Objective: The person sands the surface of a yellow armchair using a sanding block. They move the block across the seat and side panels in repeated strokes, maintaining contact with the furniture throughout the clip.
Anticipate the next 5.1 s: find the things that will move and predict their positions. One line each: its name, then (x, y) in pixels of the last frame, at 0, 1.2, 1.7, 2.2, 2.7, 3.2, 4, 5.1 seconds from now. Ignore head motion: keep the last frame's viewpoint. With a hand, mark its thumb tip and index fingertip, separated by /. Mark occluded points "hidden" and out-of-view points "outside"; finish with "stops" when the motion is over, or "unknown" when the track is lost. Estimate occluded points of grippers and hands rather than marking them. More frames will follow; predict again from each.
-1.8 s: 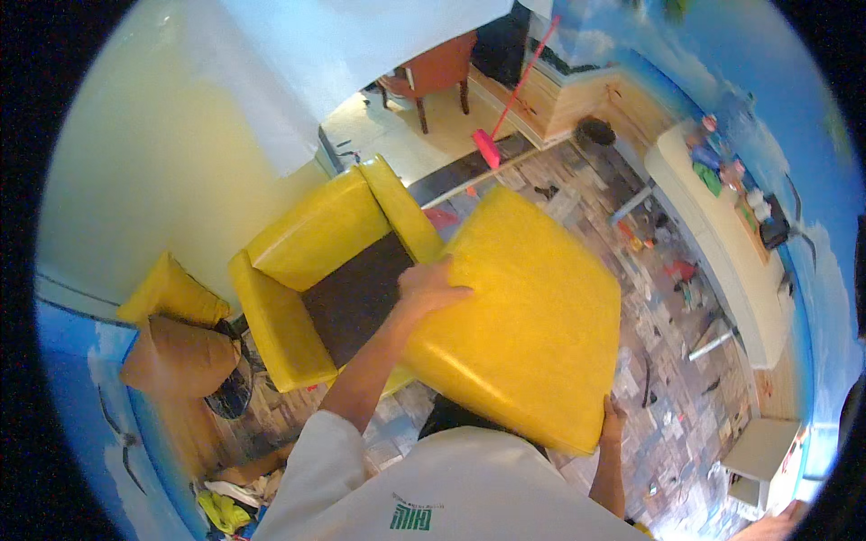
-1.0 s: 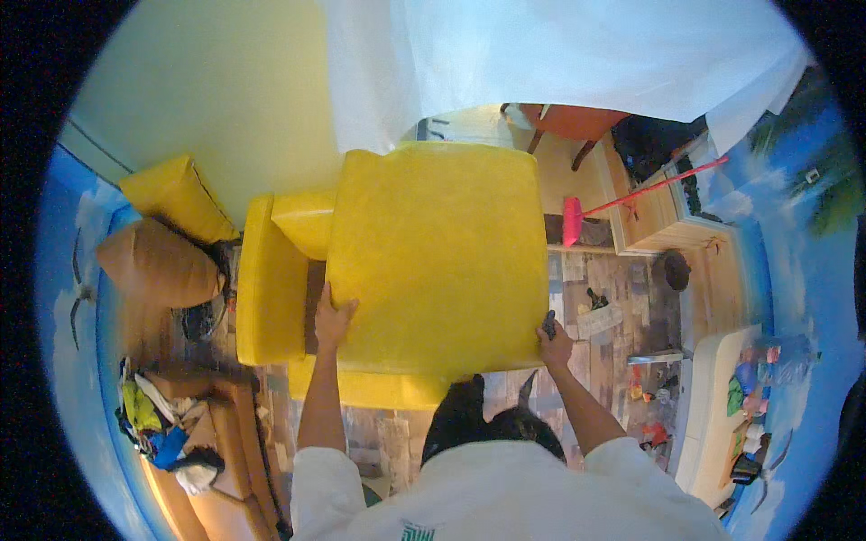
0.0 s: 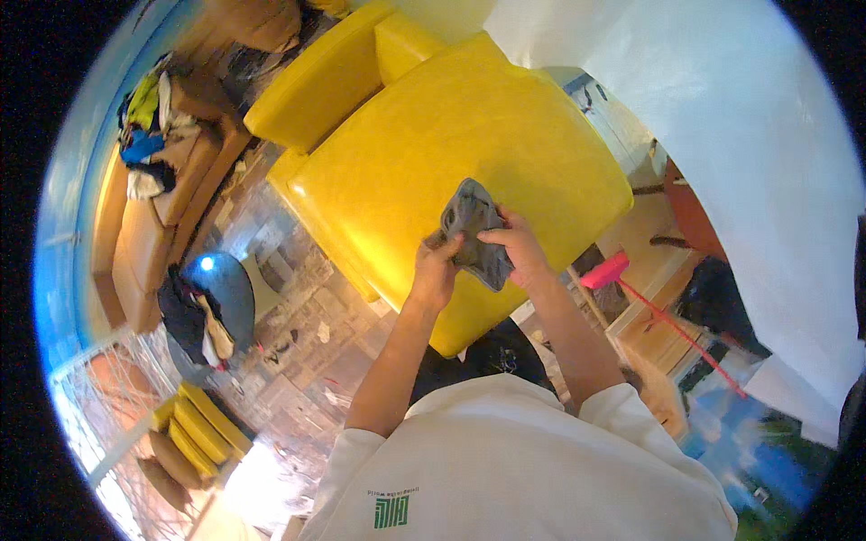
dark grey cloth: (474, 233) (466, 248) (470, 241) (476, 214) (482, 212) (477, 215) (466, 212) (456, 223)
left hand: (458, 232)/(465, 222) (444, 242)/(458, 240) (446, 238)/(451, 227) (426, 234)/(420, 232) (483, 250)/(461, 232) (462, 265)/(450, 251) (389, 219)/(394, 223) (417, 242)/(428, 238)
right hand: (480, 232)/(474, 210) (480, 235)/(466, 231) (477, 263)/(469, 236) (510, 170)/(514, 159) (526, 200)/(511, 177) (529, 193)/(518, 178) (478, 150)/(488, 126) (474, 261)/(464, 258)

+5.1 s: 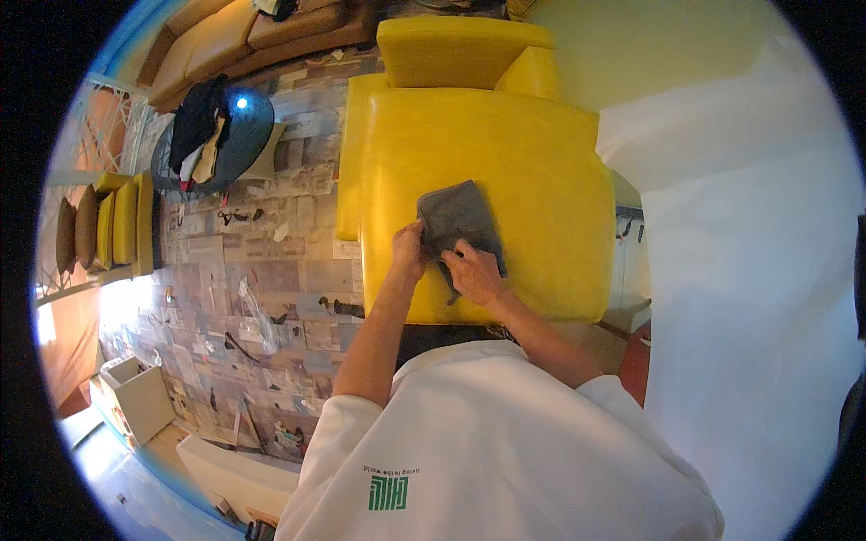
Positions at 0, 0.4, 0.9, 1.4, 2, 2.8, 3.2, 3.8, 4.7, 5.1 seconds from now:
left hand: (420, 217)/(430, 221) (414, 214)/(430, 220) (419, 221)/(430, 221) (420, 217)/(429, 221) (421, 214)/(428, 215) (416, 213)/(423, 214) (417, 213)/(423, 215) (418, 211)/(422, 211) (444, 276)/(442, 265) (450, 254)/(445, 234)
right hand: (449, 264)/(444, 255) (457, 268)/(451, 260) (466, 276)/(467, 270) (455, 281)/(458, 273) (467, 298)/(463, 285) (488, 281)/(485, 269) (488, 284)/(484, 276) (481, 293)/(469, 281) (497, 252)/(499, 246) (456, 246)/(448, 220)

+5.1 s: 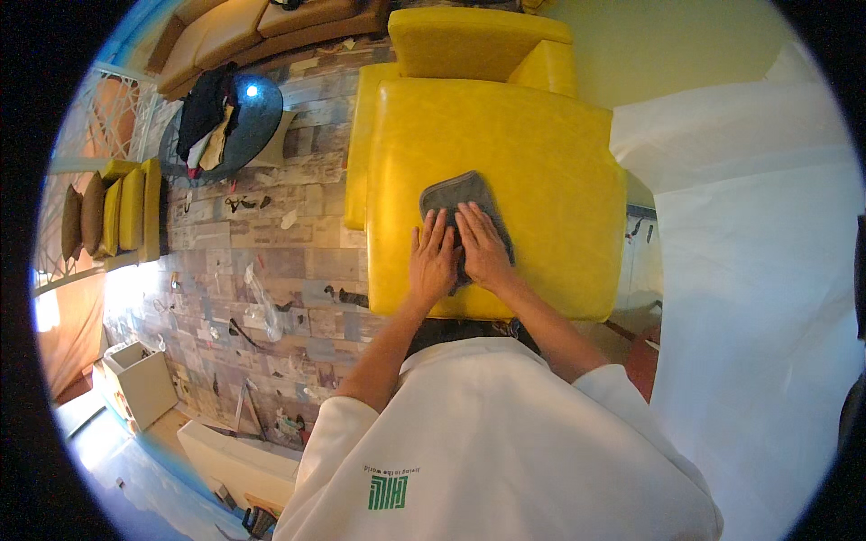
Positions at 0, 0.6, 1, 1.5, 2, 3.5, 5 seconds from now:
dark grey cloth: (464, 223) (464, 233) (471, 235) (471, 231) (465, 235) (469, 233) (470, 258)
left hand: (458, 247)/(453, 226) (468, 260)/(451, 218) (469, 264)/(446, 216) (453, 217)/(455, 199) (483, 220)/(484, 201) (428, 204)/(418, 184) (452, 291)/(450, 288)
right hand: (464, 239)/(457, 213) (459, 233)/(464, 199) (468, 206)/(479, 171) (451, 263)/(462, 228) (471, 294)/(473, 259) (479, 177)/(473, 161) (506, 281)/(501, 272)

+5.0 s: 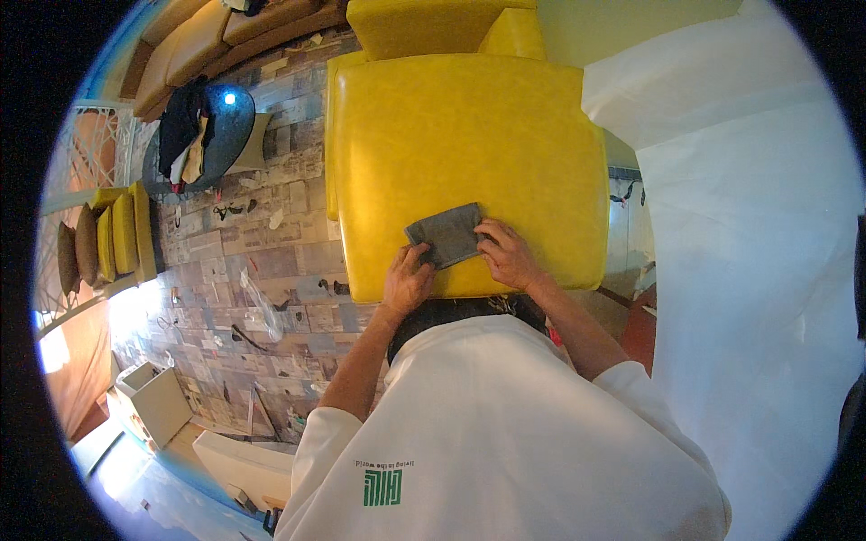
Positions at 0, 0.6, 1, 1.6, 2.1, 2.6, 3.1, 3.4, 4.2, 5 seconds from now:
dark grey cloth: (447, 235) (446, 231) (447, 231) (446, 230) (449, 228) (468, 207) (528, 178) (500, 159) (503, 71) (545, 101)
left hand: (432, 271)/(429, 269) (462, 252)/(458, 231) (463, 252)/(463, 220) (451, 248)/(441, 219) (392, 225)/(386, 208) (402, 226)/(401, 206) (387, 176)/(339, 163) (380, 193)/(332, 187) (484, 186)/(467, 171) (480, 191)/(464, 173)
right hand: (487, 255)/(480, 246) (486, 257)/(481, 247) (445, 260)/(451, 223) (448, 249)/(465, 209) (430, 236)/(460, 207) (445, 203)/(460, 186) (509, 176)/(526, 154) (480, 161)/(491, 135) (483, 69)/(494, 52) (533, 87)/(556, 83)

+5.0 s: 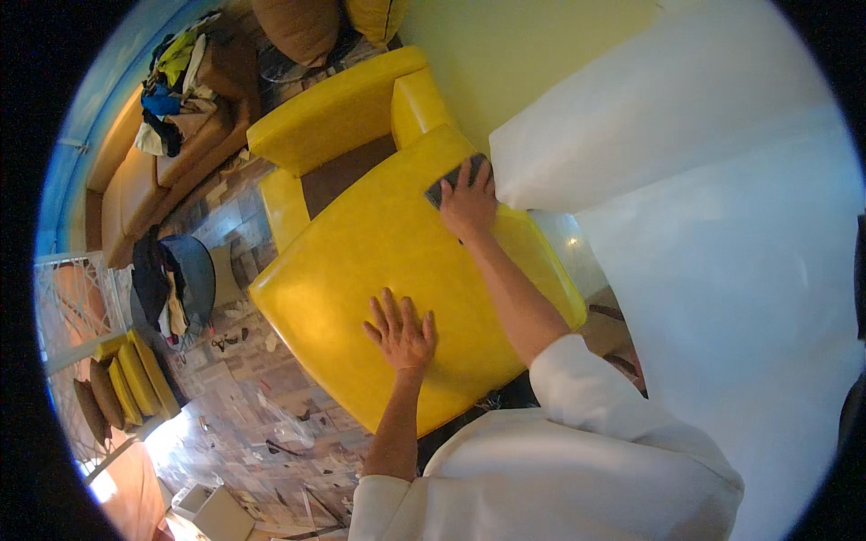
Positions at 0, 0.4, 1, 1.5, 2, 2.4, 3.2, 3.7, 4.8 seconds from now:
yellow seat cushion: (417, 277) (411, 284) (405, 289) (409, 291) (406, 294) (405, 293) (402, 296) (405, 297) (408, 298)
dark grey cloth: (460, 188) (492, 236) (432, 174) (322, 247) (383, 190) (296, 271) (341, 378) (315, 288) (351, 288)
left hand: (426, 314)/(406, 299) (430, 312)/(410, 298) (431, 311)/(412, 298) (433, 314)/(414, 300) (418, 317)/(406, 307) (414, 351)/(397, 343) (353, 405)/(342, 403) (358, 386)/(342, 386) (357, 339)/(343, 331)
right hand: (443, 180)/(467, 160) (469, 230)/(495, 207) (410, 185)/(420, 152) (309, 264)/(304, 231) (360, 198)/(369, 169) (282, 284)/(278, 255) (350, 401)/(329, 388) (308, 311)/(295, 280) (341, 308)/(332, 272)

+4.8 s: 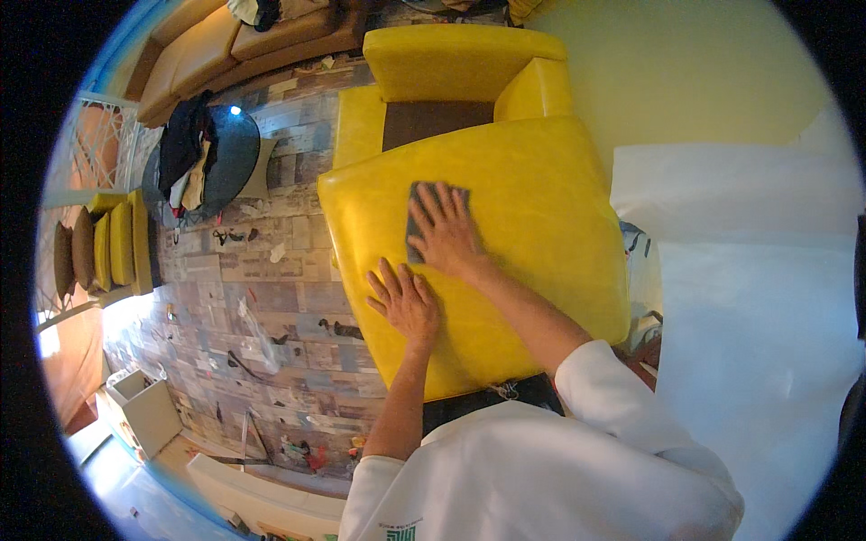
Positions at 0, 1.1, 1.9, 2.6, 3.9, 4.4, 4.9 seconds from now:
yellow seat cushion: (479, 257) (485, 249) (495, 243) (502, 241) (499, 257) stops
dark grey cloth: (437, 222) (529, 182) (514, 205) (570, 159) (536, 344) (593, 312) (587, 267)
left hand: (416, 277)/(400, 263) (416, 278)/(398, 265) (492, 261)/(475, 244) (491, 260)/(474, 244) (488, 251)/(470, 225) (484, 255)/(467, 227) (469, 267)/(450, 236)
right hand: (416, 238)/(424, 198) (496, 183)/(519, 157) (488, 212)/(504, 179) (557, 149)/(582, 139) (517, 332)/(550, 322) (572, 304)/(601, 292) (563, 273)/(581, 245)

